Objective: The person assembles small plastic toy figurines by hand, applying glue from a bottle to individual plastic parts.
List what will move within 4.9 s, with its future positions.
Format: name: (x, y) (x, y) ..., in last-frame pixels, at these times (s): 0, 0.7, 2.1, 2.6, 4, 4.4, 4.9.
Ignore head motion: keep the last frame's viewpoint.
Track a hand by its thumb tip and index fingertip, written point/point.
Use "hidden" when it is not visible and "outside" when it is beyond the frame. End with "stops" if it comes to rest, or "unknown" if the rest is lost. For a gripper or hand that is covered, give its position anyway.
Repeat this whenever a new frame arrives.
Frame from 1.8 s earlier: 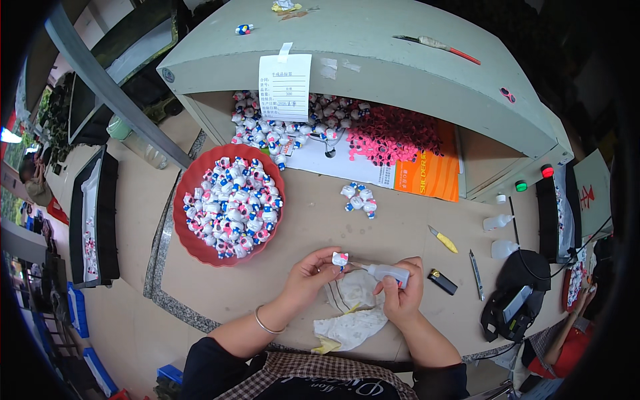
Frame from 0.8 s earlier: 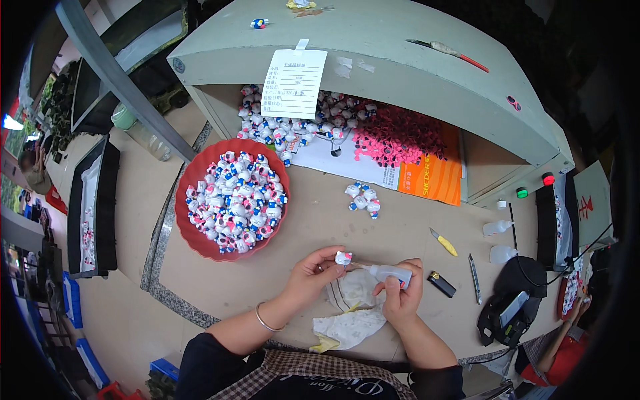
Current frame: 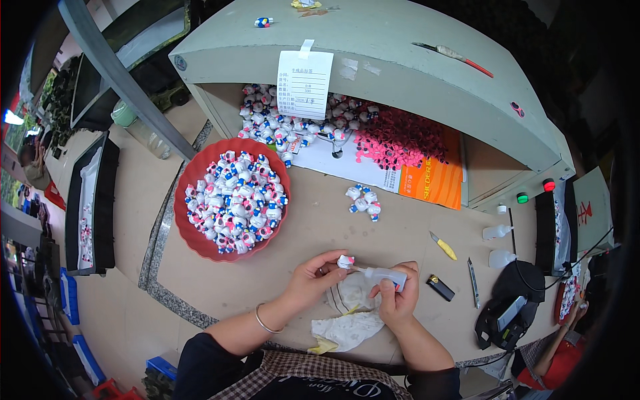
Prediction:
clear glue bottle: (385, 277) (415, 254) (412, 171) (401, 157) (378, 272) (374, 276) (370, 278)
right hand: (385, 280)/(390, 273) (411, 258)/(418, 251) (412, 177)/(404, 158) (407, 165)/(396, 149) (355, 276)/(359, 275) (352, 277)/(354, 268) (351, 277)/(354, 269)

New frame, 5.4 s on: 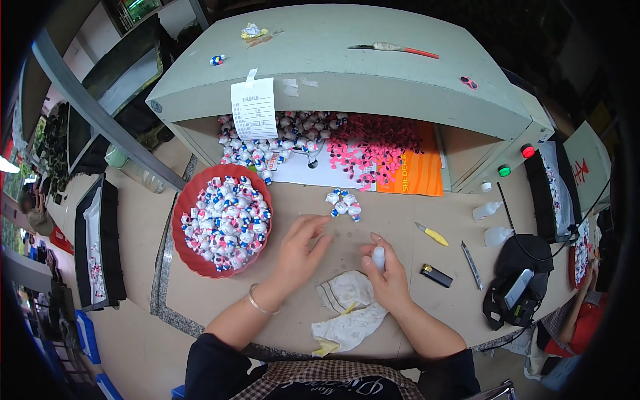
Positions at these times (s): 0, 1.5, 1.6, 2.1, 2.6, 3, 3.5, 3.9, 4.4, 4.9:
clear glue bottle: (379, 257) (383, 276) (380, 276) (378, 275) (378, 274) (382, 275) (381, 276) (378, 276) (376, 276) (380, 278)
white and blue toy figurine: (339, 209) (335, 265) stops
left hand: (327, 236)/(326, 218) (330, 273)/(333, 255) (330, 273)/(332, 255) (330, 273)/(334, 256) (330, 273)/(334, 256) (330, 272)/(332, 255) (334, 274)/(334, 256) stops
right hand: (369, 260)/(374, 242) (383, 276)/(387, 268) (381, 279)/(385, 269) (377, 276)/(383, 268) (377, 277)/(383, 268) (383, 276)/(390, 270) (379, 279)/(385, 273) (378, 278)/(385, 271) (374, 278)/(382, 271) (380, 280)/(387, 273)

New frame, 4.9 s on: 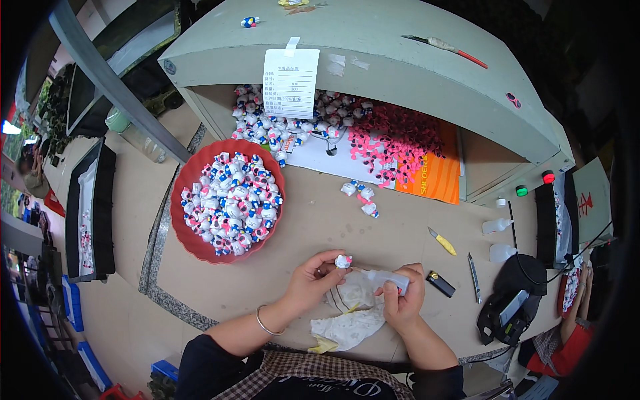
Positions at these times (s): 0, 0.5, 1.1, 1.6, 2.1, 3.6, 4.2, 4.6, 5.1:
clear glue bottle: (388, 280) (410, 216) (411, 261) (377, 273) (372, 274) (400, 255) (398, 264) (385, 273) (382, 276)
white and blue toy figurine: (370, 209) (370, 209) (370, 209) (370, 209) (370, 209) (369, 208) (340, 267) (338, 261) hidden
tiny pink sunglasses: hidden hidden (385, 251) (352, 271) (349, 270) hidden hidden hidden hidden
left hand: (341, 273)/(343, 253) (341, 272)/(343, 253) (339, 273)/(342, 252) (344, 278)/(348, 258) (338, 277)/(345, 260) (367, 216)/(364, 201) (337, 271)/(343, 254) (333, 271)/(338, 247) unknown
right hand: (387, 283)/(395, 276) (396, 217)/(402, 201) (390, 256)/(391, 250) (354, 276)/(357, 275) (350, 275)/(352, 266) (388, 258)/(392, 240) (394, 271)/(397, 256) (384, 275)/(387, 267) (381, 279)/(387, 270)

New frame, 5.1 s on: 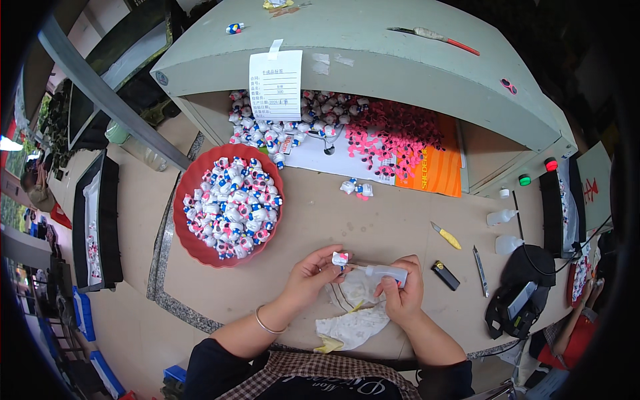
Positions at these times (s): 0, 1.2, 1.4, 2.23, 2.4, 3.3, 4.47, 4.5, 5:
clear glue bottle: (386, 274) (388, 276) (388, 276) (382, 277) (387, 279) (355, 201) (362, 206) (357, 206) (348, 195)
right hand: (385, 277)/(391, 268) (384, 278)/(392, 271) (387, 278)/(392, 271) (379, 279)/(389, 271) (381, 282)/(391, 273) (357, 208)/(364, 196) (363, 209)/(363, 198) (360, 209)/(360, 198) (356, 201)/(361, 192)

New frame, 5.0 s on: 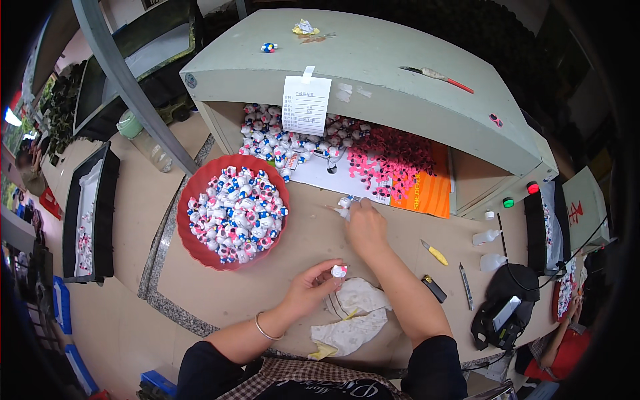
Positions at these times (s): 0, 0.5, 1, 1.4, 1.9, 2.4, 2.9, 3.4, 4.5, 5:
clear glue bottle: (344, 213) (381, 271) (405, 268) (385, 287) (370, 287) (370, 288) (368, 288) (368, 291) (346, 331) (346, 331)
white and blue toy figurine: (339, 271) (348, 281) (344, 278) (343, 277) (345, 281) (345, 283) (344, 283) hidden hidden hidden
tiny pink sunglasses: hidden (359, 276) (388, 266) (358, 282) (351, 282) (349, 284) (349, 283) hidden hidden hidden
black lighter: (434, 289) (434, 289) (434, 289) (434, 289) (434, 289) (434, 289) (434, 289) (434, 289) (374, 295) (371, 295)
left hand: (338, 283)/(342, 264) (344, 290)/(349, 270) (341, 288)/(346, 267) (341, 288)/(344, 268) (341, 290)/(347, 273) (338, 287)/(347, 274) (337, 287)/(346, 273) (309, 273)/(314, 250) (357, 309)/(365, 308) unknown
right hand: (351, 219)/(356, 211) (365, 274)/(364, 271) (385, 270)/(382, 264) (364, 288)/(364, 283) (350, 287)/(356, 285) (351, 290)/(352, 279) (347, 288)/(350, 282) (360, 296)/(358, 276) (377, 290)/(376, 297) (379, 288)/(375, 299)

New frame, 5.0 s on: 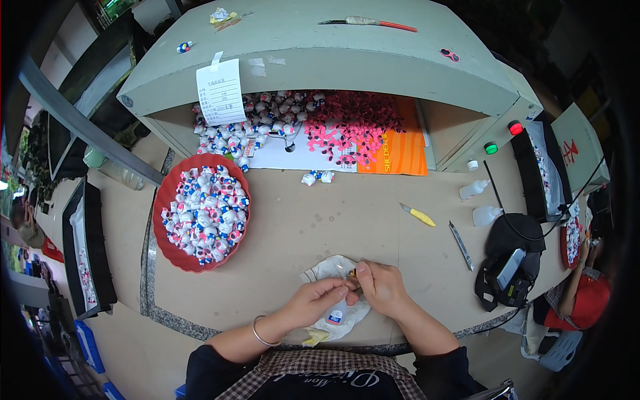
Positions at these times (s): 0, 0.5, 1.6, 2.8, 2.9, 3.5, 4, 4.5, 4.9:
clear glue bottle: (336, 313) (336, 313) (337, 314) (369, 247) (386, 237) (382, 234) (384, 233) (386, 232) (389, 230)
black lighter: (354, 273) (389, 264) (355, 272) (426, 253) stops
handful of white and blue toy figurines: hidden hidden hidden hidden hidden hidden (293, 119) (295, 158) (314, 214)
right hand: (361, 264)/(362, 276) (393, 259)/(391, 266) (361, 261)/(363, 273) (361, 265)/(356, 251) (380, 251)/(376, 244) (380, 243)/(375, 242) (381, 242)/(376, 241) stops

